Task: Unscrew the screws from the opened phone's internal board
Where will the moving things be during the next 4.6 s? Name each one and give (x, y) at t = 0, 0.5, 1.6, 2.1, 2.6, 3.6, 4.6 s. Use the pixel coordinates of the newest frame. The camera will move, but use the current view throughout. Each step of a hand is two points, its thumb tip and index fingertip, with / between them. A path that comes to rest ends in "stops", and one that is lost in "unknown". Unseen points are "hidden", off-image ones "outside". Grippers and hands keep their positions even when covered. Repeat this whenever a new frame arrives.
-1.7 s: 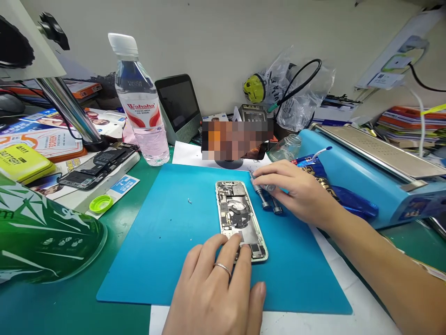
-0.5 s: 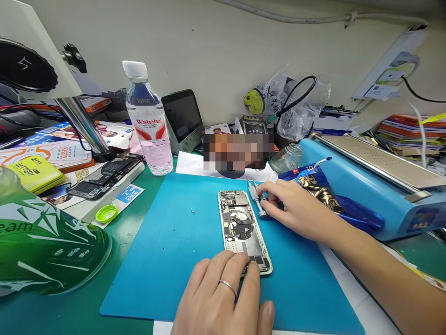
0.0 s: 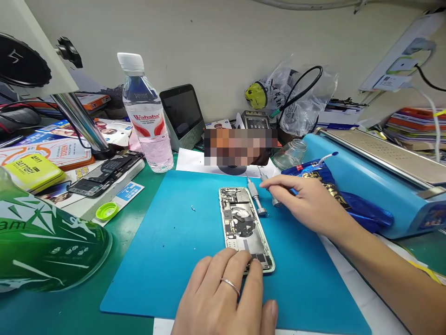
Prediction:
gray precision screwdriver with dark cap: (272, 193) (278, 193) (282, 179) (274, 181) (273, 177) (278, 175) (267, 175)
left hand: (266, 287)/(263, 262) (269, 292)/(265, 262) (266, 288)/(258, 256) (266, 287)/(259, 256) (267, 288)/(259, 257) (271, 289)/(265, 258) (285, 271)/(264, 250)
right hand: (272, 184)/(259, 190) (263, 193)/(257, 189) (276, 175)/(271, 175) (267, 180)/(265, 157) (266, 182)/(270, 153) (274, 179)/(285, 150) (268, 178)/(279, 153)

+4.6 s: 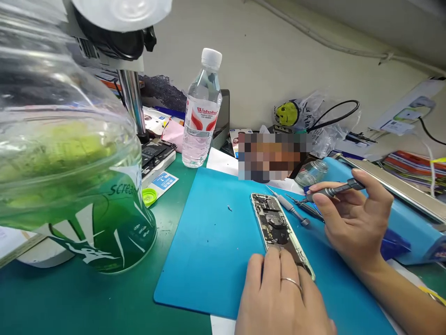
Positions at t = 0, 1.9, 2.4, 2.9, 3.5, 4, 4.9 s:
gray precision screwdriver with dark cap: (333, 191) (246, 205) (274, 202) (346, 208) (359, 233) (349, 234) (345, 234)
right hand: (310, 194)/(338, 172) (234, 213)/(245, 195) (254, 211)/(278, 190) (327, 207)/(363, 192) (336, 229)/(383, 210) (321, 232)/(383, 216) (316, 231)/(377, 213)

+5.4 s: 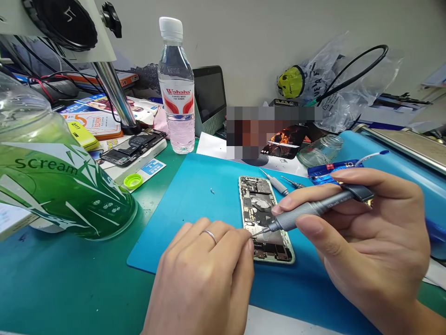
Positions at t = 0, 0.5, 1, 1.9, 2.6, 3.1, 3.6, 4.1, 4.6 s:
right hand: (287, 214)/(342, 183) (286, 210)/(335, 182) (286, 213)/(340, 183) (286, 213)/(342, 180) (285, 215)/(341, 182) (285, 212)/(338, 181) (285, 214)/(341, 185) (283, 215)/(334, 180) (285, 215)/(336, 180)

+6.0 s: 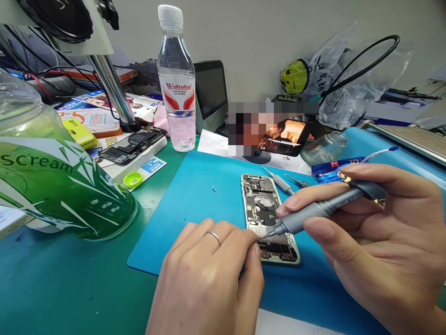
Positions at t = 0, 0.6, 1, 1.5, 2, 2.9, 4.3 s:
right hand: (289, 215)/(351, 173) (289, 214)/(348, 173) (293, 216)/(355, 176) (290, 217)/(350, 176) (284, 215)/(330, 168) (285, 215)/(336, 169) (288, 215)/(343, 170)

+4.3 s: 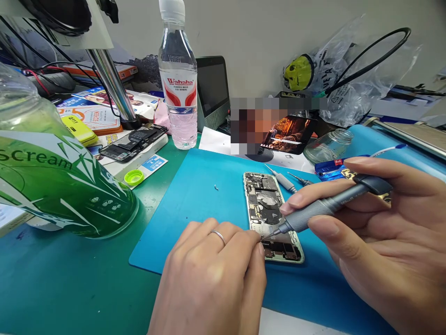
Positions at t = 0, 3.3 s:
gray precision screwdriver with dark cap: (323, 208) (309, 185)
right hand: (294, 214)/(356, 167) (284, 194)/(314, 156)

